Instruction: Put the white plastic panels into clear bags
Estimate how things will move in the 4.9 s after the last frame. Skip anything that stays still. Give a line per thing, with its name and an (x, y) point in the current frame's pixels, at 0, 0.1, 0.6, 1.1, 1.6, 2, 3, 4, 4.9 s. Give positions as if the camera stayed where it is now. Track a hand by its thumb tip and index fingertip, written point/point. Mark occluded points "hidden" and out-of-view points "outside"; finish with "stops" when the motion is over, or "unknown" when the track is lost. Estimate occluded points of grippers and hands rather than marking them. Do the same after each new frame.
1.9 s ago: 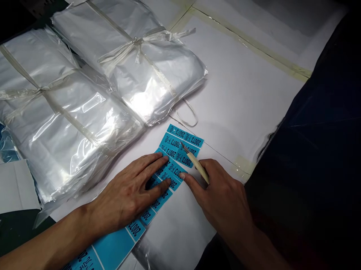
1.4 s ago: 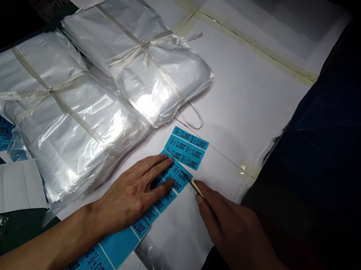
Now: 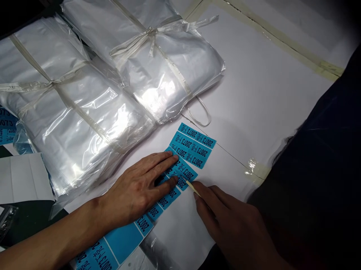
cream-handled craft knife: (194, 190) (194, 189) (195, 189) (207, 203) (185, 201) (186, 202) (184, 211) (171, 209) (191, 225)
left hand: (166, 185)/(179, 179) (166, 185)/(180, 178) (166, 186)/(180, 179) (163, 184)/(177, 173) (166, 183)/(175, 170) (165, 183)/(175, 171) (163, 195)/(175, 169) (158, 189)/(172, 167) (158, 186)/(173, 167)
right hand: (204, 198)/(193, 182) (206, 197)/(194, 182) (220, 206)/(197, 191) (218, 218)/(203, 197) (195, 207)/(185, 190) (205, 211)/(190, 194) (196, 227)/(183, 204) (190, 218)/(178, 198) (206, 250)/(193, 220)

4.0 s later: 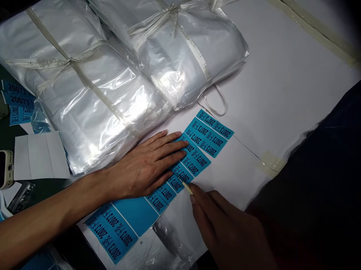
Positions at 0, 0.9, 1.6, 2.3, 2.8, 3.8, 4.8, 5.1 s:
cream-handled craft knife: (190, 191) (204, 210) (186, 200) (190, 201) (198, 210) (247, 127) (241, 117) (241, 117)
long blue label strip: (158, 197) (158, 197) (158, 197) (158, 197) (158, 197) (171, 182) hidden hidden
left hand: (172, 174)/(188, 154) (172, 171)/(188, 154) (168, 178)/(182, 159) unknown
right hand: (207, 202)/(192, 184) (218, 235)/(204, 207) (193, 215)/(185, 194) (208, 223)/(190, 202) (209, 233)/(198, 205) (258, 137)/(245, 127) unknown

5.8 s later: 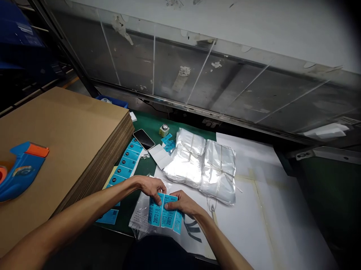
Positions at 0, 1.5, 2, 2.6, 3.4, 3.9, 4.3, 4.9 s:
long blue label strip: (158, 212) (156, 229) (138, 183) (114, 174) stops
short blue label piece: hidden (178, 237) (182, 209) (172, 161) (156, 181) (160, 185) (160, 190) (161, 187)
left hand: (160, 207)/(163, 200) (163, 219)/(163, 219) (147, 178)/(140, 177) (164, 174)/(160, 161) (160, 173)/(162, 172) (163, 179)/(165, 180) (162, 188)/(167, 180) (164, 186)/(165, 186)
right hand: (167, 208)/(165, 208) (174, 223)/(170, 226) (180, 199)/(180, 204) (176, 158)/(174, 161) (166, 174)/(165, 175) (168, 175)/(168, 179) (169, 175)/(169, 181) (173, 174)/(173, 179)

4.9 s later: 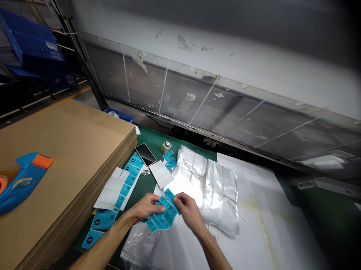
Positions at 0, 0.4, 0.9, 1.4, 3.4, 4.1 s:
short blue label piece: (164, 211) (167, 205) (166, 176) (165, 169) (155, 170) (155, 170)
left hand: (166, 210)/(167, 209) (164, 209)/(167, 200) (164, 178)/(166, 171) (166, 159)/(166, 155) (197, 192)/(196, 184) outside
right hand: (175, 197)/(175, 203) (177, 192)/(177, 198) (173, 168)/(172, 170) (171, 174)/(170, 168) outside outside

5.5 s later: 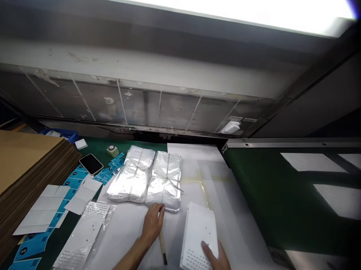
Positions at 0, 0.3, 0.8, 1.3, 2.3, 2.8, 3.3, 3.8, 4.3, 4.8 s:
white slotted plastic panel: (200, 238) (213, 241) (208, 233) (205, 221) outside (190, 260) (193, 259) (175, 268) outside (158, 244)
white slotted plastic panel: (198, 239) (212, 242) (209, 234) (208, 223) outside (193, 263) (196, 262) outside outside (157, 249)
clear plastic bag: hidden hidden (167, 185) (170, 192) (200, 211) (191, 200) (187, 208) (171, 251) outside (159, 237)
left hand: (165, 209)/(166, 207) (174, 203)/(172, 200) (175, 204)/(173, 201) (170, 193)/(172, 198) (178, 207)/(178, 203) (171, 209)/(171, 202) (172, 218)/(169, 203) (154, 243)/(154, 233) unknown
right hand: (210, 237)/(212, 232) (219, 237)/(222, 229) (211, 231)/(213, 219) (202, 227)/(196, 224) outside unknown

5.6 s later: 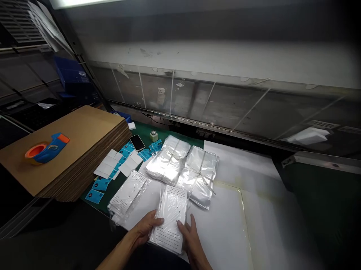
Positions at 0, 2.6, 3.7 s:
clear plastic bag: (171, 215) outside hidden
white slotted plastic panel: hidden (354, 165) (208, 226)
left hand: (166, 222)/(170, 213) (195, 196)/(213, 212) (207, 212)/(207, 201)

